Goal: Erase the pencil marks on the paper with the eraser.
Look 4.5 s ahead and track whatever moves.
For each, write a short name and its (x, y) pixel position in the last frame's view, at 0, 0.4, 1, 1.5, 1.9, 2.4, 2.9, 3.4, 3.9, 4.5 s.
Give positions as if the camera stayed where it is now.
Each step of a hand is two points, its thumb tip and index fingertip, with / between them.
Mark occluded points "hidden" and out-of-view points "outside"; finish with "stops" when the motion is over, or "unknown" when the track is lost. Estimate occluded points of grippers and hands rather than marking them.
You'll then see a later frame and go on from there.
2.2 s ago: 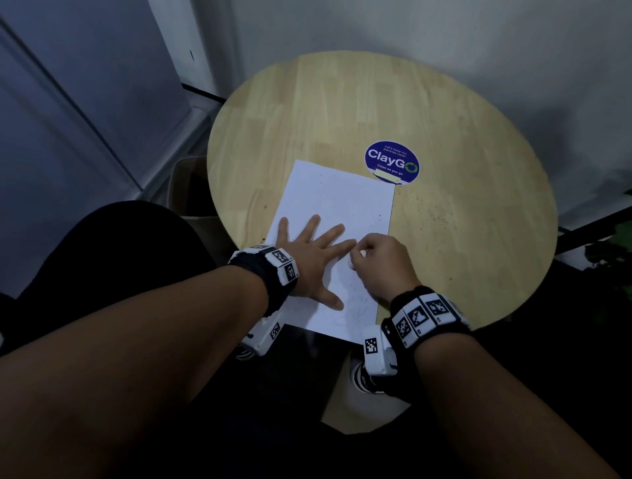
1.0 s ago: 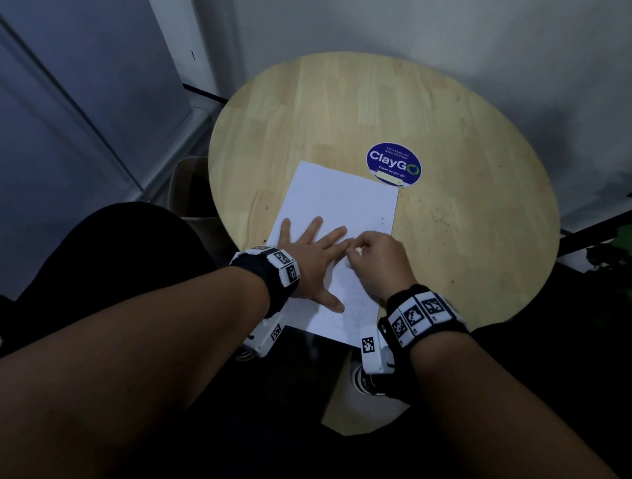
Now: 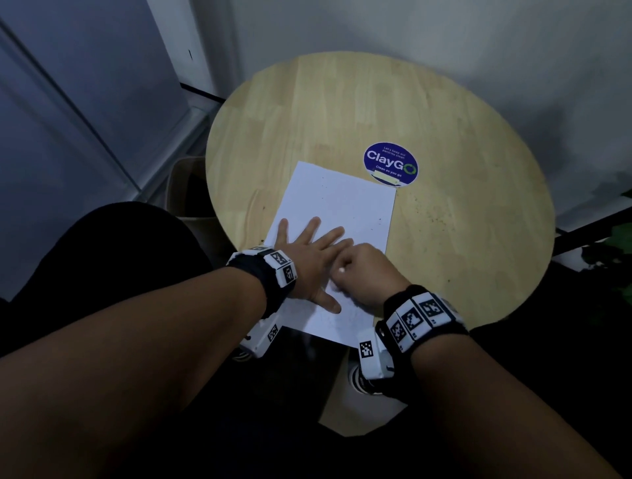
small white eraser: (336, 285) (339, 284) (353, 266) (345, 294) (355, 278) (353, 292) (433, 235) (435, 232) (401, 228) (339, 279)
left hand: (342, 310)/(347, 237) (342, 310)/(348, 237) (340, 303)/(342, 234) (338, 306)/(342, 234) (339, 305)/(342, 234) (338, 306)/(342, 234) (337, 307)/(334, 229) (337, 307)/(335, 230) (338, 307)/(339, 232) (337, 308)/(340, 233)
right hand: (340, 270)/(334, 280) (342, 270)/(340, 282) (356, 253)/(356, 261) (349, 282)/(346, 289) (360, 266)/(356, 272) (356, 279)/(355, 286) (435, 235)/(426, 232) (439, 235)/(432, 234) (411, 228)/(405, 232) (341, 268)/(336, 274)

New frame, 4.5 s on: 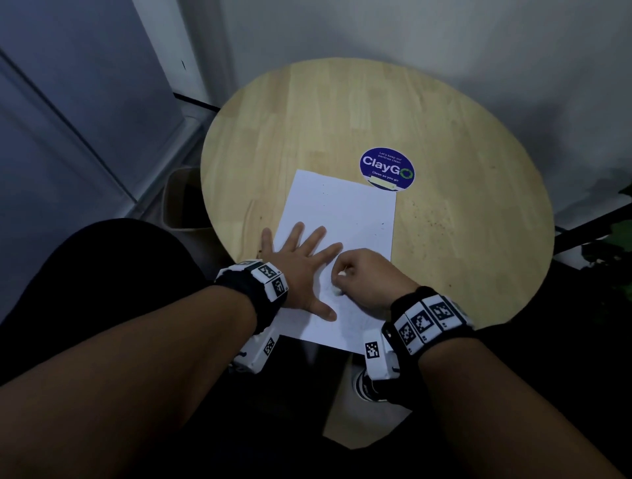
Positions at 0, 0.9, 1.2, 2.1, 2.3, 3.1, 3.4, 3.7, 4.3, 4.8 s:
small white eraser: (338, 288) (339, 295) (336, 293) (329, 293) (328, 284) (333, 268) (335, 270) (335, 273) (349, 259) (343, 258)
left hand: (336, 318)/(337, 241) (335, 319)/(338, 243) (335, 318)/(338, 243) (335, 320)/(333, 238) (335, 319)/(332, 239) (336, 319)/(332, 237) (334, 319)/(331, 237) (334, 319)/(331, 237) (313, 312)/(317, 235) (317, 315)/(324, 238)
right hand: (340, 277)/(334, 284) (342, 287)/(337, 292) (340, 283)/(334, 290) (332, 282)/(326, 289) (332, 273)/(328, 282) (336, 256)/(330, 267) (338, 260)/(334, 269) (338, 262)/(332, 271) (349, 253)/(349, 261) (347, 252)/(347, 254)

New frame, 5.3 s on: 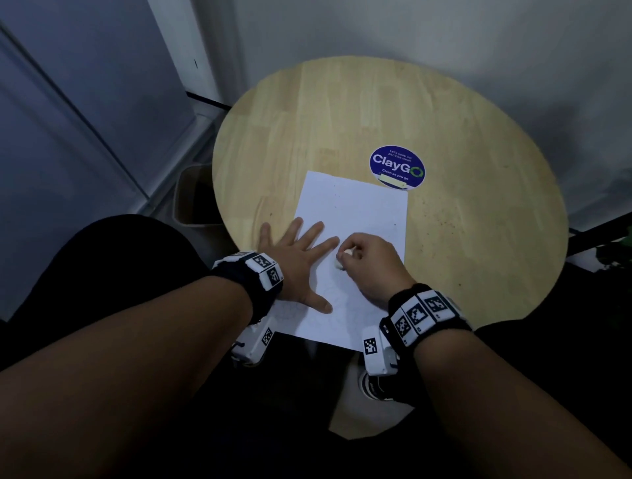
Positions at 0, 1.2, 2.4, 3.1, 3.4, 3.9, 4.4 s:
small white eraser: (341, 264) (335, 271) (338, 277) (336, 268) (334, 264) (326, 289) (329, 269)
right hand: (343, 254)/(341, 260) (337, 260)/(333, 268) (343, 267)/(336, 274) (341, 253)/(334, 263) (338, 254)/(331, 263) (330, 277)/(325, 287) (332, 257)/(327, 267)

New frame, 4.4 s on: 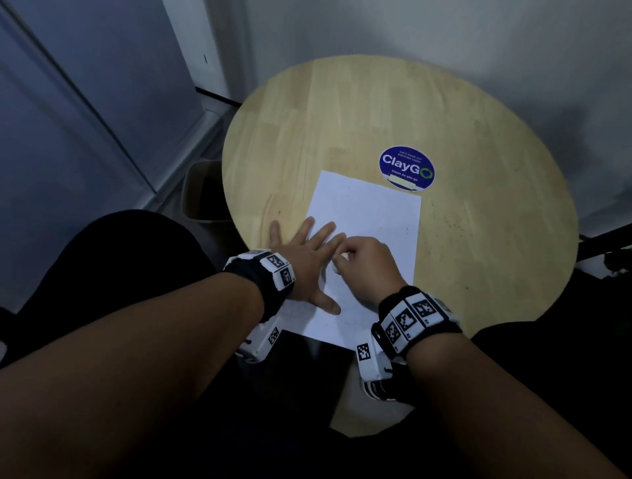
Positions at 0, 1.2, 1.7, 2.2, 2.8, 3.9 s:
small white eraser: (337, 269) (342, 260) (329, 268) (376, 233) (342, 265) (337, 290)
left hand: (341, 312)/(339, 234) (313, 310)/(324, 229) (314, 310)/(324, 228) (330, 303)/(331, 231) (337, 303)/(337, 232) (337, 306)/(337, 233)
right hand: (340, 257)/(335, 267) (342, 258)/(335, 262) (329, 263)/(328, 263) (382, 226)/(377, 230) (344, 252)/(340, 259) (338, 276)/(335, 282)

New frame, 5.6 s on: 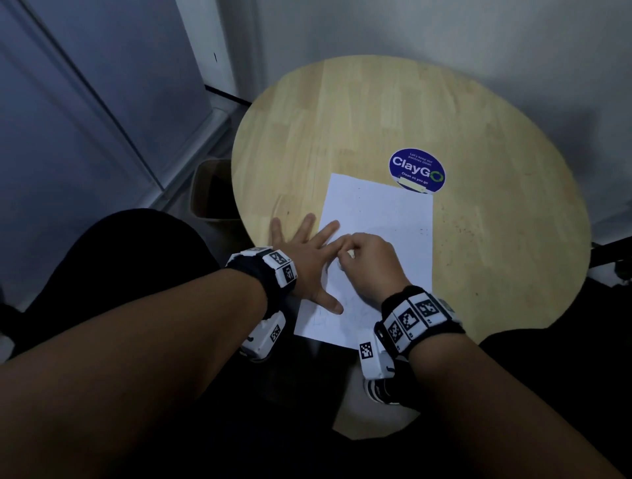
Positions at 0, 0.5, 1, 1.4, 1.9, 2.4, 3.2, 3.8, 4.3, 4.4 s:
small white eraser: (343, 265) (341, 266) (366, 262) (351, 260) (337, 293) (343, 269) (333, 282) (328, 281) (324, 292) (326, 280)
right hand: (345, 253)/(340, 262) (344, 255)/(338, 264) (370, 255)/(367, 262) (354, 248)/(354, 253) (338, 276)/(334, 284) (346, 255)/(342, 263) (337, 269)/(333, 279) (333, 265)/(327, 276) (327, 273)/(323, 283) (331, 266)/(327, 276)

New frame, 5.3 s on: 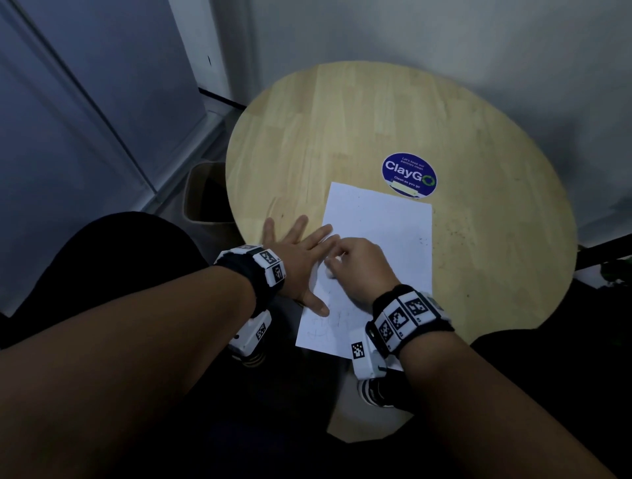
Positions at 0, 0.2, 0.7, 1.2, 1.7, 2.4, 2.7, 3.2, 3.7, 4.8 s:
small white eraser: (330, 273) (332, 294) (330, 274) (326, 269) (366, 240) (323, 272) (319, 277) (316, 289) (336, 273) (326, 284)
left hand: (330, 314)/(334, 234) (329, 316)/(334, 236) (318, 315)/(322, 231) (317, 315)/(322, 230) (313, 317)/(322, 229) (323, 309)/(331, 236) (323, 310)/(331, 237) (323, 311)/(330, 236) (328, 310)/(331, 236) (334, 311)/(335, 236)
right hand: (331, 261)/(329, 270) (333, 278)/(333, 287) (328, 273)/(328, 275) (322, 268)/(321, 268) (372, 244)/(365, 242) (326, 260)/(325, 264) (321, 266)/(319, 271) (319, 272)/(316, 279) (344, 262)/(338, 267) (328, 269)/(325, 278)

